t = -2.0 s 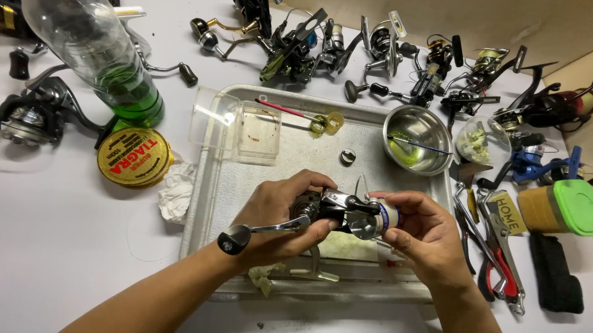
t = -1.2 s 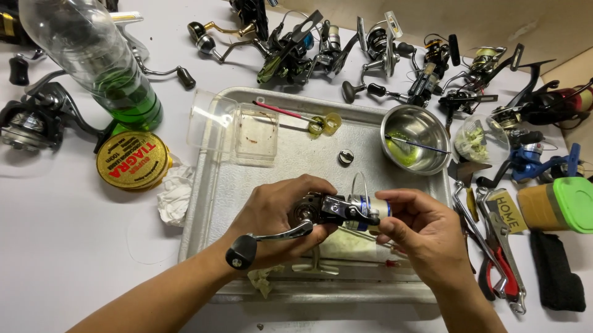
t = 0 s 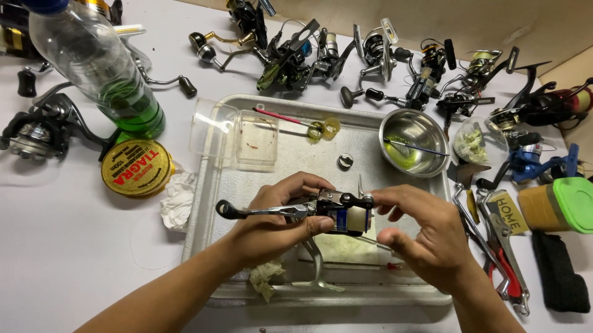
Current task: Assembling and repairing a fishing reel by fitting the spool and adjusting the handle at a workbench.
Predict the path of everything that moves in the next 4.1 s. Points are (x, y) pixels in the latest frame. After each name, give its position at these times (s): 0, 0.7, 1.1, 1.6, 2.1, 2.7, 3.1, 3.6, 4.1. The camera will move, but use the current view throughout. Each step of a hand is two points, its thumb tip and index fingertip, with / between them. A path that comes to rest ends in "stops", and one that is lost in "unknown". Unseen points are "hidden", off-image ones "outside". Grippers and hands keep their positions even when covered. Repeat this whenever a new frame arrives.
silver and black spinning reel with blue spool: (327, 213) (321, 202) (326, 212) (324, 212) (324, 214) (321, 210) (324, 213) (323, 213) (324, 208)
left hand: (333, 224)/(334, 193) (323, 209)/(324, 183) (331, 220)/(333, 191) (330, 220)/(332, 191) (333, 223)/(332, 195) (327, 218)/(329, 189) (331, 221)/(331, 192) (331, 222)/(331, 193) (330, 211)/(330, 184)
right hand: (381, 235)/(370, 201) (403, 214)/(373, 210) (380, 225)/(381, 236) (360, 239)/(372, 200) (393, 208)/(384, 236) (404, 206)/(385, 232) (359, 238)/(370, 195) (370, 228)/(370, 222) (392, 174)/(386, 199)

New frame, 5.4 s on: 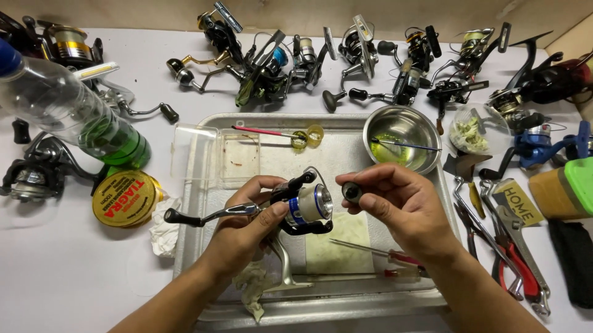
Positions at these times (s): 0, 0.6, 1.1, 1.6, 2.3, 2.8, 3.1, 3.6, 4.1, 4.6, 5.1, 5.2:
silver and black spinning reel with blue spool: (292, 209) (293, 215) (297, 220) (304, 224) (301, 221) stops
small round drag knob: (351, 191) (339, 206) (338, 217) (347, 224) (342, 218) stops
left hand: (286, 206)/(288, 192) (293, 213)/(296, 196) (297, 218)/(298, 199) (307, 228)/(306, 208) (301, 220)/(301, 202) (301, 223)/(305, 203) (295, 218)/(300, 200) (297, 222)/(301, 201) (294, 218)/(300, 203) (297, 223)/(302, 204) (294, 217)/(299, 202) (294, 217)/(299, 201)
right hand: (362, 200)/(356, 183) (347, 222)/(351, 206) (339, 230)/(344, 223) (346, 211)/(348, 209) (345, 214)/(352, 221) (345, 213)/(346, 225) (342, 223)/(343, 212) (345, 222)/(343, 213) (343, 222)/(342, 211) (342, 221)/(348, 227) (342, 220)/(341, 212) (342, 222)/(340, 211)

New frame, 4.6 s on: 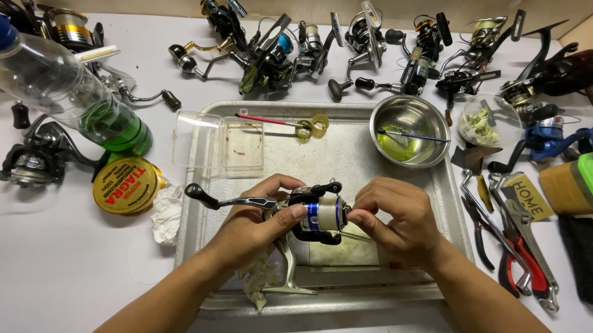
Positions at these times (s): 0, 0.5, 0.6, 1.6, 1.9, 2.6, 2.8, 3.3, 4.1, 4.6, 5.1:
right hand: (348, 210)/(353, 217) (347, 210)/(346, 201) (347, 211)/(345, 200) (347, 209)/(349, 211) (345, 209)/(349, 216) (346, 206)/(353, 220) (347, 206)/(354, 220) (347, 205)/(357, 223) (345, 208)/(347, 206) (344, 211)/(343, 209) (343, 210)/(342, 208)

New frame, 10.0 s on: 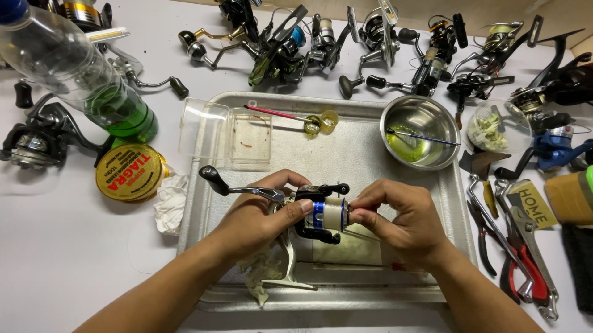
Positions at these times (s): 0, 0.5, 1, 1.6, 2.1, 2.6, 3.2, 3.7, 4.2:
right hand: (351, 212)/(355, 207) (352, 209)/(352, 203) (347, 225)/(352, 204) (349, 214)/(350, 216) (349, 209)/(357, 226) (350, 212)/(351, 215) (349, 212)/(349, 207) stops

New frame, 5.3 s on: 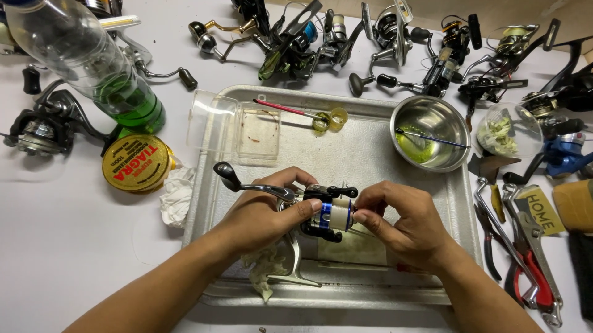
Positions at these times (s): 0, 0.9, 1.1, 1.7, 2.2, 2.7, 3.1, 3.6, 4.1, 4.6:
left hand: (318, 208)/(319, 193) (319, 209)/(318, 194) (317, 207)/(317, 194) (315, 208)/(314, 195) (319, 203)/(314, 196) (321, 205)/(317, 195) (317, 192)/(314, 196) (318, 196)/(316, 198) stops
right hand: (357, 209)/(358, 207) (353, 211)/(355, 208) (354, 211)/(354, 208) (352, 212)/(353, 208) (349, 227)/(358, 217) (362, 211)/(361, 208) (354, 223)/(358, 219) (361, 215)/(364, 208) (352, 251)/(362, 215) (361, 211)/(369, 233)

